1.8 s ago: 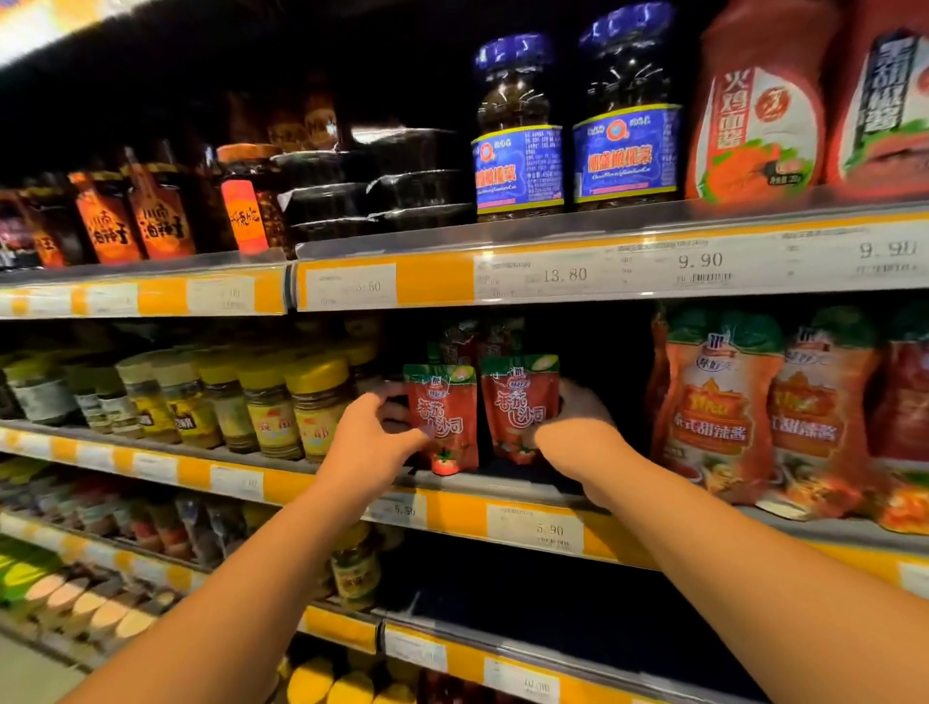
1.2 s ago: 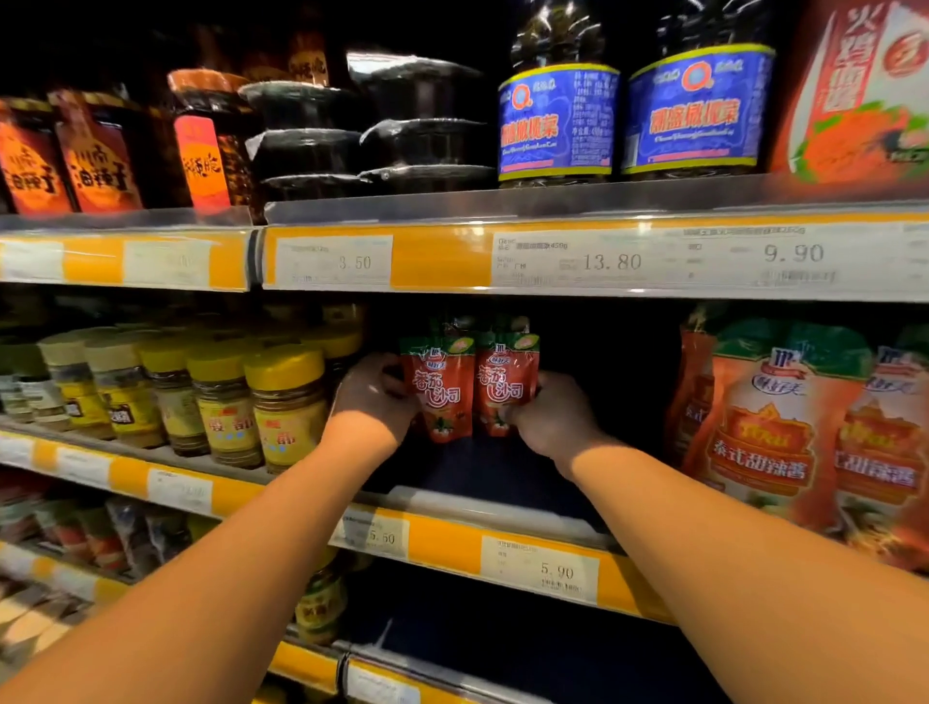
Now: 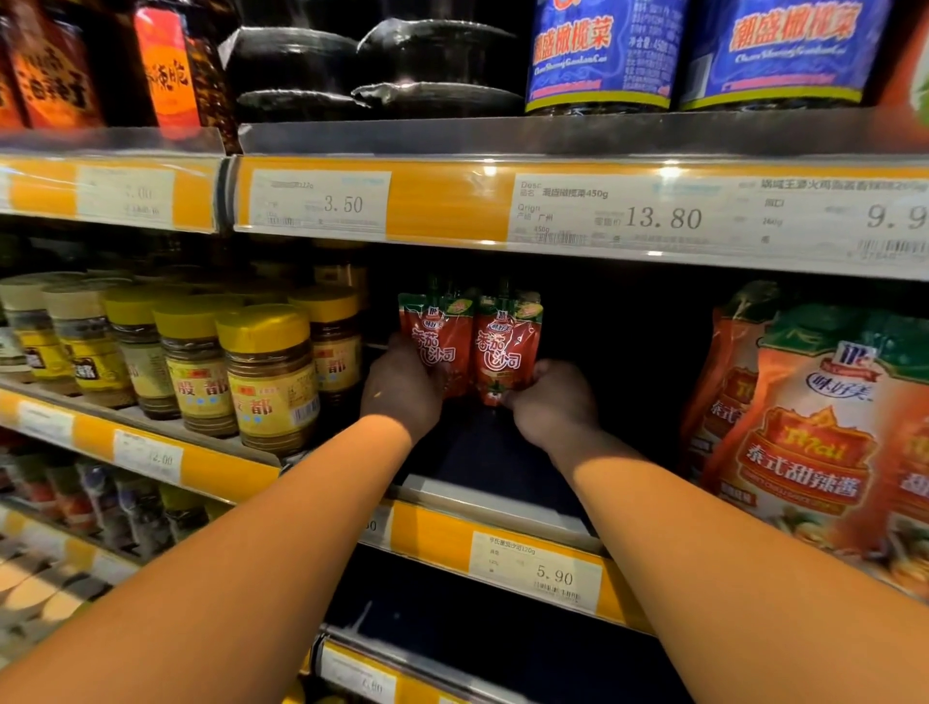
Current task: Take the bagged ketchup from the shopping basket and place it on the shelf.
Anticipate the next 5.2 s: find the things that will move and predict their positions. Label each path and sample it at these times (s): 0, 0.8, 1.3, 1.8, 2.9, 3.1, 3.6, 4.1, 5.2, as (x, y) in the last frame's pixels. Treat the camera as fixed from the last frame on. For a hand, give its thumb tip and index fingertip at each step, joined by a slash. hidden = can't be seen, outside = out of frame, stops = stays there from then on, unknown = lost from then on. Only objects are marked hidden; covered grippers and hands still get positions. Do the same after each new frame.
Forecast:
left hand: (437, 367)/(411, 346) (426, 372)/(403, 355) outside unknown
right hand: (504, 391)/(511, 380) (492, 412)/(521, 397) (132, 701)/(149, 578) outside outside outside outside outside outside/(217, 694)

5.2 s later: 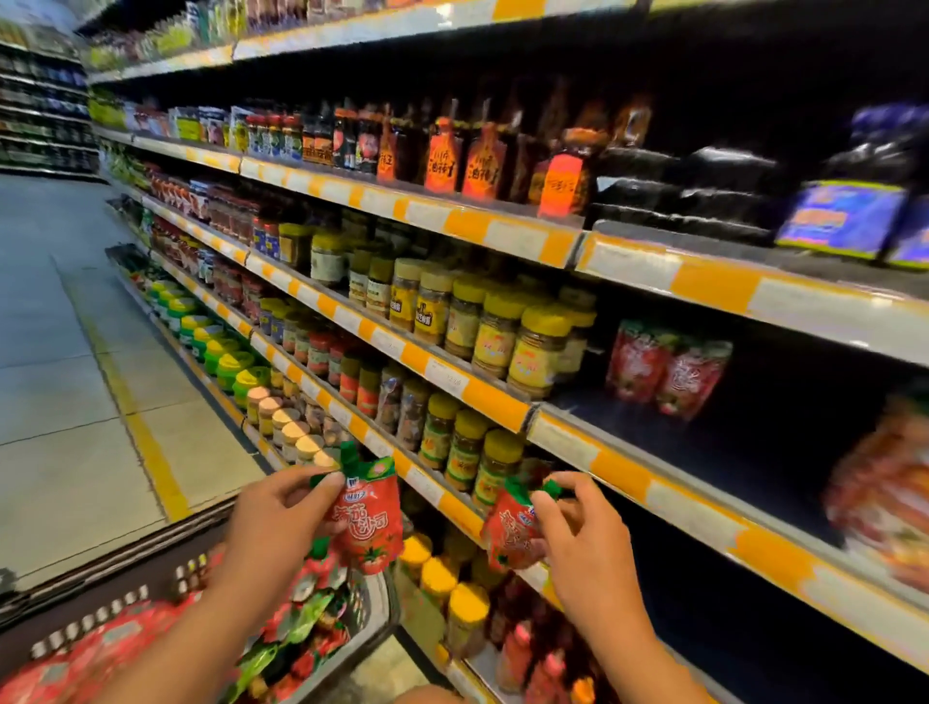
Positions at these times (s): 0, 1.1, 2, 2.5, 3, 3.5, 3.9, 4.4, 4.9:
red ketchup pouch with green top: (367, 515) (629, 378) (624, 379) (629, 371) stops
red ketchup pouch with green top: (518, 530) (736, 418) (696, 404) (688, 389) (687, 384) stops
left hand: (339, 473)/(341, 471) (614, 337)/(610, 350) (631, 392)/(604, 356) (630, 385)/(617, 356) (632, 386)/(619, 360) (621, 389)/(604, 379) (588, 417)/(587, 384) (260, 576)/(265, 535) (201, 610)/(200, 575)
right hand: (538, 490)/(541, 482) (754, 407)/(779, 389) (683, 425)/(701, 413) (675, 408)/(686, 394) (670, 405)/(684, 401) (670, 417)/(699, 411) (671, 428)/(687, 395) (387, 547)/(398, 490) (289, 581)/(301, 544)

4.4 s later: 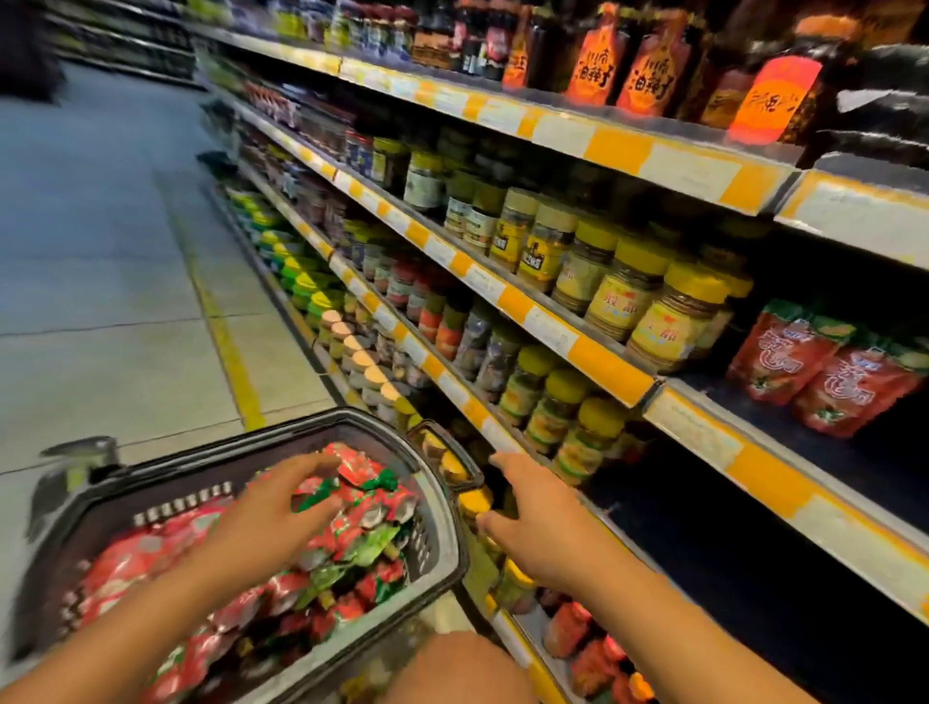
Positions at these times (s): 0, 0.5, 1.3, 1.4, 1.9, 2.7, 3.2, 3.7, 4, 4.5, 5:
red ketchup pouch with green top: hidden (295, 478) (301, 469) (300, 468) (287, 470) (473, 457) (771, 395) (834, 372) (805, 373) (788, 366) (779, 361)
red ketchup pouch with green top: (357, 466) (357, 466) (347, 466) (349, 466) (375, 464) (560, 459) (915, 436) outside (917, 431) (874, 421) (853, 408)
left hand: (340, 507)/(348, 467) (274, 523)/(274, 489) (325, 498)/(313, 483) (317, 489)/(308, 481) (276, 465)/(280, 461) (445, 420)/(450, 403) (728, 331)/(740, 332) (831, 318)/(795, 291) (804, 318)/(785, 299) (735, 372)/(749, 309) (712, 369)/(728, 342)
right hand: (474, 505)/(487, 446) (359, 513)/(370, 477) (384, 491)/(371, 476) (383, 486)/(373, 475) (397, 449)/(403, 453) (607, 438)/(599, 441) outside outside outside (840, 436)/(868, 422) (797, 447)/(838, 435)

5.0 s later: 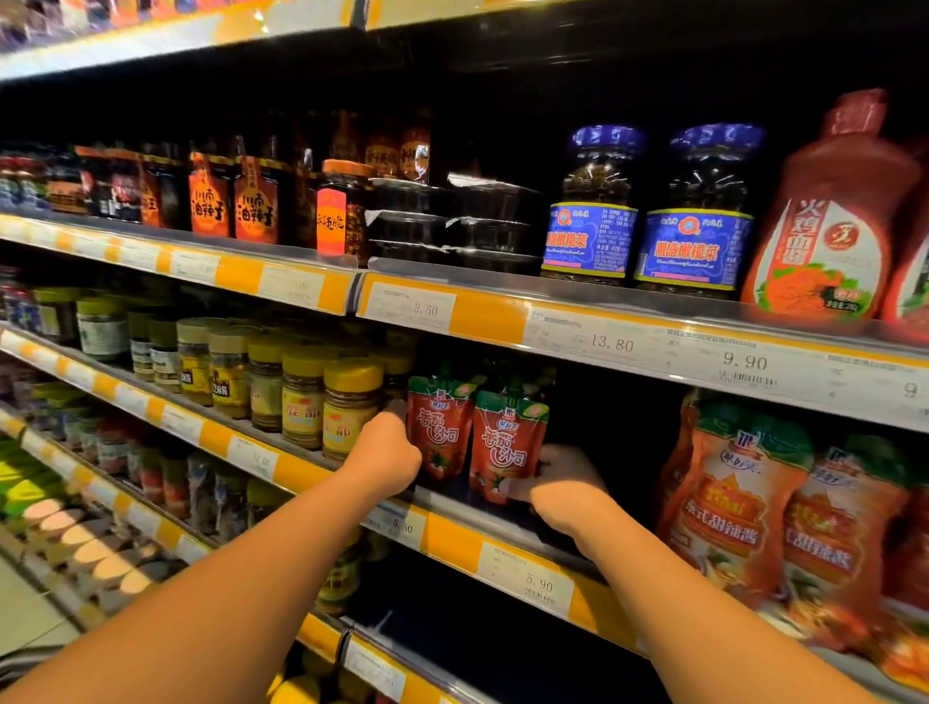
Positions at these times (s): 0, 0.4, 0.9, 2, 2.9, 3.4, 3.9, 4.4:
red ketchup pouch with green top: (507, 444) (494, 438) (491, 437) (481, 430) stops
left hand: (402, 447)/(414, 416) (433, 463)/(418, 457) (422, 457)/(408, 438) (146, 652)/(162, 600) outside outside outside outside
right hand: (490, 492)/(511, 470) (471, 484)/(487, 470) (466, 480)/(491, 471) (322, 598)/(321, 572) outside outside outside outside

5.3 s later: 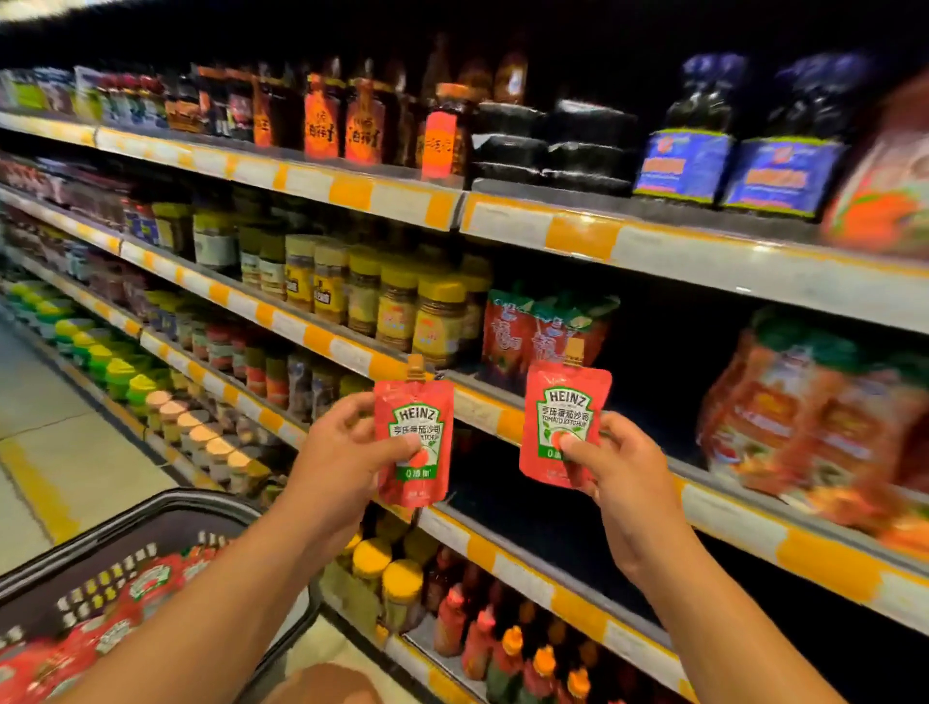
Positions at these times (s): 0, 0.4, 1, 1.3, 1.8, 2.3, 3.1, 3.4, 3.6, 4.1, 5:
red Heinz ketchup pouch: (414, 440) (561, 375) (615, 385) (619, 381) (623, 378) (624, 363) stops
red Heinz ketchup pouch: (563, 422) (677, 401) (671, 387) (669, 386) (672, 383) (674, 375) (681, 370) stops
left hand: (418, 444)/(398, 408) (559, 381)/(552, 350) (607, 376)/(575, 344) (607, 384)/(594, 365) (617, 440)/(618, 428) (621, 417)/(606, 428) (610, 403)/(621, 375) (473, 449)/(481, 409) (324, 522)/(329, 474) outside outside
right hand: (556, 438)/(562, 418) (674, 413)/(686, 396) (678, 418)/(687, 410) (676, 419)/(686, 405) (657, 429)/(640, 420) (634, 430)/(636, 436) (640, 408)/(649, 376) (550, 450)/(566, 404) (426, 491)/(443, 440) (111, 605)/(150, 542) outside/(151, 640)

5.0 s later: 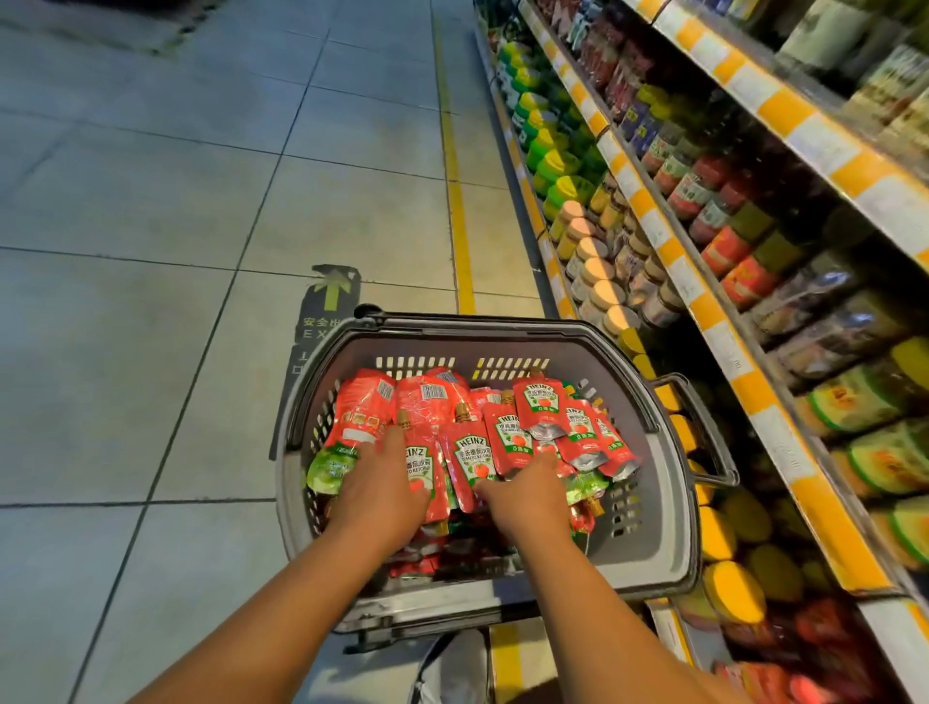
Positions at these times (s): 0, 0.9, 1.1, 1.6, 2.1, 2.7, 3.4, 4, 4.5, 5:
red Heinz ketchup pouch: (420, 473) (415, 447) (425, 421) (744, 552) outside hidden hidden hidden hidden hidden
red Heinz ketchup pouch: (473, 460) (476, 441) (516, 408) outside hidden hidden hidden hidden hidden hidden
left hand: (425, 484)/(403, 429) (412, 455)/(372, 414) (416, 444)/(393, 402) (730, 621)/(711, 524) unknown
right hand: (477, 483)/(531, 461) (473, 476)/(491, 457) (504, 462)/(526, 419) outside unknown

